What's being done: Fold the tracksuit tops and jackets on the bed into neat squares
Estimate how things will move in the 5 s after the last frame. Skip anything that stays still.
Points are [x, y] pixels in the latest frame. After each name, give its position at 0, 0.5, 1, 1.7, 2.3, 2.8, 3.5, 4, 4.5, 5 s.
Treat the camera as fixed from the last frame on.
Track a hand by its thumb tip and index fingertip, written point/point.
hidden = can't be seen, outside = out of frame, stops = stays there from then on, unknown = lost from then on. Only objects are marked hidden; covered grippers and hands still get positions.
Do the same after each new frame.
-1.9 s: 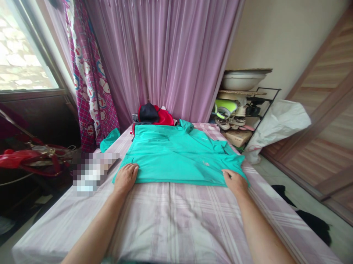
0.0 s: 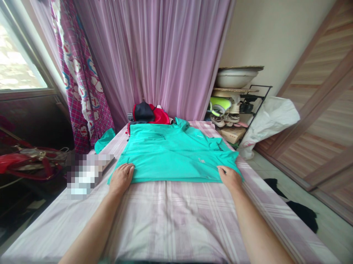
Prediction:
turquoise jacket: [173, 153] [173, 153] [173, 153] [172, 152] [174, 158] [174, 159] [175, 164] stops
left hand: [135, 167]/[136, 167] [135, 168]/[135, 167] [133, 169]/[134, 166] [126, 179]/[135, 175] [117, 186]/[128, 180] [157, 157]/[158, 157] [169, 156]/[168, 151] stops
right hand: [219, 168]/[216, 168] [220, 168]/[216, 167] [222, 168]/[218, 165] [222, 177]/[212, 174] [225, 185]/[215, 184] [203, 155]/[198, 156] [202, 134]/[206, 135] [197, 136]/[200, 132] [194, 142]/[197, 139] [186, 148]/[186, 144]

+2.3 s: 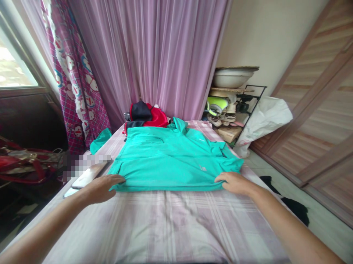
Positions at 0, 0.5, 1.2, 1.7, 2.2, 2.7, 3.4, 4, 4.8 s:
turquoise jacket: [172, 158] [172, 159] [173, 164] [174, 166] [174, 166] [174, 166] [174, 166] [174, 162] [176, 163]
left hand: [114, 188]/[125, 181] [155, 157]/[155, 157] [167, 156]/[166, 151] [167, 156]/[167, 151] [168, 154]/[166, 150] [167, 155]/[167, 150] [166, 156]/[166, 151] [172, 131]/[172, 129] [179, 150]/[180, 151]
right hand: [223, 184]/[213, 183] [201, 154]/[196, 156] [200, 134]/[203, 134] [195, 135]/[197, 131] [192, 141]/[195, 139] [184, 147]/[184, 144] [195, 142]/[193, 142] [200, 140]/[197, 140] [203, 136]/[205, 136]

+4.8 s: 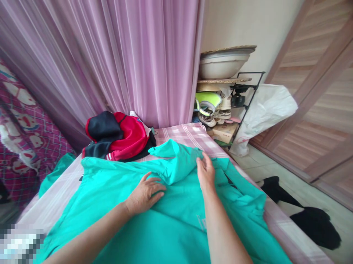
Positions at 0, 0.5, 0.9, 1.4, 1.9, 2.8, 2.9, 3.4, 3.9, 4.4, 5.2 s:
turquoise jacket: [163, 205] [161, 208] [158, 212] [153, 217] [150, 236] [152, 223] stops
left hand: [163, 191]/[166, 188] [170, 165]/[167, 153] [180, 197]/[189, 190] [97, 168]/[102, 165] [75, 215]/[84, 211] [86, 189]/[83, 183] [82, 187]/[82, 181] [86, 181]/[88, 178] [99, 176]/[100, 170] [131, 192]/[133, 179] unknown
right hand: [197, 158]/[200, 153] [192, 171]/[187, 170] [181, 175]/[182, 166] [220, 154]/[215, 152] [217, 196]/[229, 202] [199, 154]/[199, 149] [200, 154]/[198, 149] [202, 165]/[200, 160] [198, 159]/[199, 159] [171, 178]/[172, 168] [197, 166]/[199, 158]

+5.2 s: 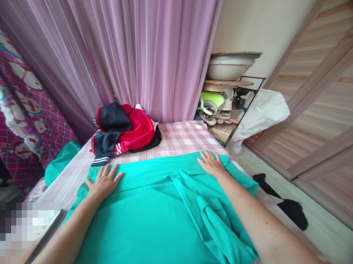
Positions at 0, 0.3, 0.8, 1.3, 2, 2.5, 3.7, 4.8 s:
turquoise jacket: [160, 204] [160, 204] [160, 208] [167, 214] [163, 211] [164, 209] [161, 207] [161, 207]
right hand: [200, 159]/[201, 152] [200, 160]/[201, 155] [208, 165]/[203, 162] [209, 162]/[203, 159] [199, 168]/[196, 166] [196, 159]/[193, 154] [161, 168]/[163, 160] [202, 149]/[206, 151]

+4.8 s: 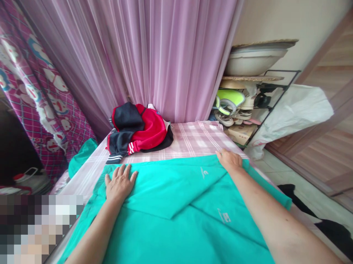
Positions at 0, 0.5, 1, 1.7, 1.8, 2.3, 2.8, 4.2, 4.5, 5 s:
left hand: [135, 172]/[130, 165] [136, 171]/[130, 164] [136, 171]/[129, 164] [136, 170]/[130, 164] [136, 171]/[130, 164] [134, 170]/[129, 164] [188, 203]/[181, 185] [111, 210]/[118, 196] [82, 211]/[99, 200] [79, 257]/[94, 225]
right hand: [217, 152]/[221, 154] [204, 151]/[204, 142] [194, 165]/[196, 156] [191, 169]/[192, 158] [175, 182]/[176, 168] [212, 177]/[212, 168] [212, 177]/[213, 168] [199, 194]/[199, 183] stops

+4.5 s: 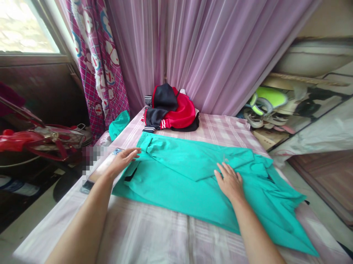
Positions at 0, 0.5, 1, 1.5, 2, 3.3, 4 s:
left hand: [140, 151]/[142, 151] [133, 178]/[138, 166] [134, 177]/[135, 173] [134, 164]/[133, 167] [137, 168]/[135, 172] [156, 152]/[152, 142] [147, 144]/[141, 144]

